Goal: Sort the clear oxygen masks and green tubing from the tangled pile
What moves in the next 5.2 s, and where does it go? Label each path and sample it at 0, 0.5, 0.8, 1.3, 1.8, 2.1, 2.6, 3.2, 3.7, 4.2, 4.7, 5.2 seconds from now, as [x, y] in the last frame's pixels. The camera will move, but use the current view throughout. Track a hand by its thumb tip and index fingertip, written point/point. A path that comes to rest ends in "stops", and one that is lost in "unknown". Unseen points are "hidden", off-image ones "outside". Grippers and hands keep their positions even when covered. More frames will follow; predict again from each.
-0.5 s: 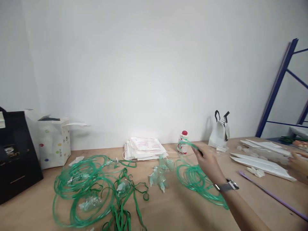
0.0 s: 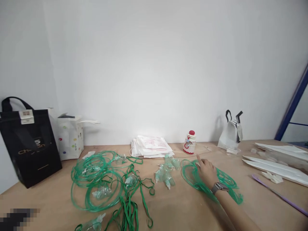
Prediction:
clear oxygen mask: [130, 182] [130, 182] [129, 179] [142, 147] [145, 145] [141, 148] [147, 147] [146, 150] [148, 147] [147, 147] [143, 146] [141, 146]
green elastic strap: hidden hidden [130, 168] [132, 156] [133, 151] [131, 147] [142, 154] [141, 164] [145, 163] [144, 165] [141, 166] [137, 168]
right hand: [197, 163]/[194, 158] [149, 186]/[139, 177] [129, 184]/[126, 173] [147, 138]/[141, 140] [147, 130]/[139, 136] [148, 130]/[135, 135] [151, 129]/[144, 139] [148, 130]/[140, 140] [154, 129]/[145, 134] [152, 130]/[146, 133] [152, 131]/[146, 131] [150, 132]/[145, 133]

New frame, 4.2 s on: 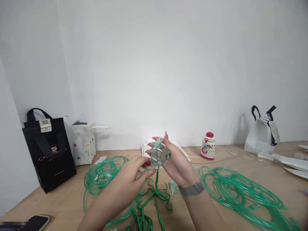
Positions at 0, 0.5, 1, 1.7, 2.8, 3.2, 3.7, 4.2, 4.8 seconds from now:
clear oxygen mask: [159, 155] [155, 154] [152, 154] [158, 146] [156, 145] [158, 145] [159, 145] [163, 141] [191, 130]
green elastic strap: [157, 176] [154, 178] [149, 180] [158, 162] [159, 159] [160, 160] [160, 160] [161, 159] [145, 158]
left hand: [152, 165]/[157, 164] [159, 162]/[160, 161] [156, 163]/[157, 170] [155, 168]/[155, 175] [152, 164]/[155, 171] [152, 165]/[155, 173] [153, 165]/[154, 174] [153, 167]/[154, 176] [142, 159]/[143, 166]
right hand: [164, 134]/[156, 138] [164, 136]/[157, 137] [162, 137]/[156, 138] [169, 135]/[167, 134] [167, 136]/[166, 135] [169, 136]/[168, 135] [170, 135]/[169, 134] [176, 135]/[175, 134] [202, 127]/[204, 127]

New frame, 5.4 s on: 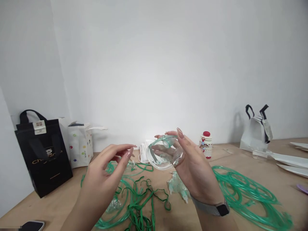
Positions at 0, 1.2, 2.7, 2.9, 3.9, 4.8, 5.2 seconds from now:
clear oxygen mask: [166, 151] [155, 160] [156, 168] [157, 167] [155, 169] [162, 170] [160, 167]
metal nose clip: hidden [146, 165] [147, 176] [149, 173] [146, 172] [153, 173] [151, 171]
left hand: [130, 153]/[133, 149] [139, 166]/[147, 160] [137, 155]/[148, 174] [146, 160]/[152, 176] [141, 157]/[138, 179] [146, 159]/[144, 181] [142, 157]/[142, 179]
right hand: [179, 133]/[171, 133] [163, 138]/[160, 140] [165, 138]/[157, 144] [166, 139]/[159, 144] [168, 140]/[153, 151] [173, 141]/[157, 153] [170, 140]/[156, 152]

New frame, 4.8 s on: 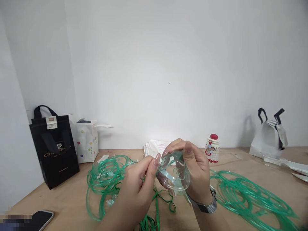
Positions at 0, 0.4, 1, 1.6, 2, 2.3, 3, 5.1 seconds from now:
clear oxygen mask: [173, 171] [171, 168] [173, 163] [181, 146] [189, 190] stops
metal nose clip: [165, 173] [162, 172] [159, 166] [143, 160] [146, 162] [155, 164] hidden [170, 175]
left hand: [157, 159]/[155, 181] [153, 157]/[153, 179] [159, 153]/[158, 173] [141, 147]/[139, 165] [142, 149]/[140, 167] [149, 153]/[149, 164] [142, 149]/[140, 155] [135, 150]/[134, 161]
right hand: [186, 142]/[169, 154] [183, 141]/[167, 152] [189, 137]/[172, 146] [191, 131]/[178, 138] [155, 154]/[146, 153] [157, 163]/[159, 172] [178, 158]/[179, 155] unknown

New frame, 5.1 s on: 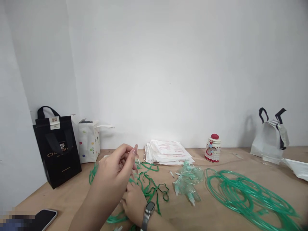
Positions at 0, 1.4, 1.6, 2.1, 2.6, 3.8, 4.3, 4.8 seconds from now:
clear oxygen mask: hidden [178, 170] [174, 171] [166, 168] [170, 152] [154, 155] [153, 149] [160, 151]
green elastic strap: hidden [157, 187] [154, 177] [154, 192] [164, 188] [156, 191] hidden hidden
left hand: [138, 150]/[136, 160] [163, 161]/[162, 181] [156, 155]/[156, 167] [154, 159]/[150, 175] [152, 163]/[148, 181] [155, 160]/[156, 156] [151, 159]/[157, 151] [152, 163]/[164, 163]

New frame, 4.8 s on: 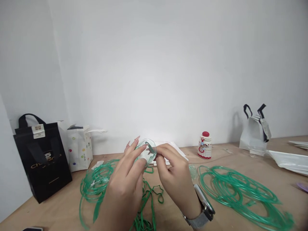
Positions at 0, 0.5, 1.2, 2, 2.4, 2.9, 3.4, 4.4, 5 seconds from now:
clear oxygen mask: [147, 153] [143, 151] [146, 155] [146, 158] [147, 159] [152, 160] [149, 161] [148, 160] [146, 161]
left hand: [139, 166]/[150, 165] [137, 164]/[149, 162] [137, 166]/[146, 145] [148, 168]/[150, 153] [146, 166]/[150, 153] [149, 168]/[148, 148] [148, 165]/[144, 145] [148, 163]/[146, 149] [146, 163]/[142, 145]
right hand: [159, 154]/[148, 155] [152, 158]/[144, 153] [153, 161]/[149, 167] [150, 149]/[151, 158] [152, 148]/[154, 160] [158, 151]/[156, 163] [159, 152]/[154, 159] [158, 151]/[153, 161] [158, 152]/[154, 166]

